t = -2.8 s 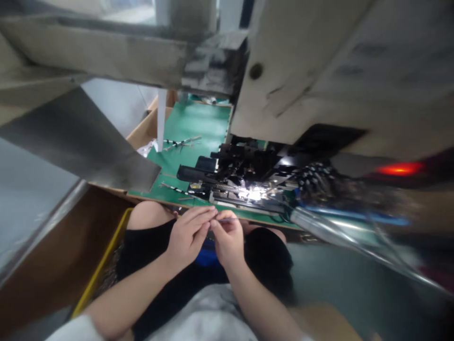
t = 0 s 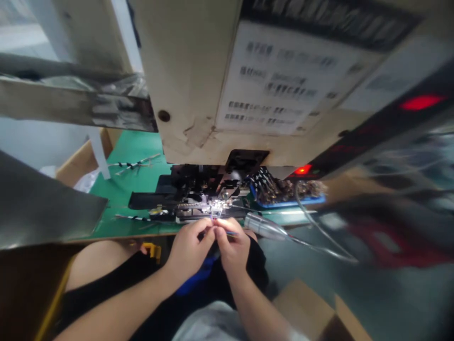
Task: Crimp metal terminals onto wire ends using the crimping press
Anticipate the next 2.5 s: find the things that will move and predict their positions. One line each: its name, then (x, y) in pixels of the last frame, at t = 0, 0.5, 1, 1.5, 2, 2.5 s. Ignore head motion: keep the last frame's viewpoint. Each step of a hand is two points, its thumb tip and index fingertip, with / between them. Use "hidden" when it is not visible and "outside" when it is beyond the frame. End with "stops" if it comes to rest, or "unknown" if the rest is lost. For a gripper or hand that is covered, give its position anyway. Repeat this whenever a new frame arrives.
left hand: (215, 227)/(217, 231) (213, 221)/(219, 219) (212, 219)/(217, 214) stops
right hand: (218, 227)/(216, 220) (220, 219)/(217, 211) (221, 214)/(216, 209) (219, 216)/(220, 214) (220, 216)/(221, 211) (220, 214)/(217, 209)

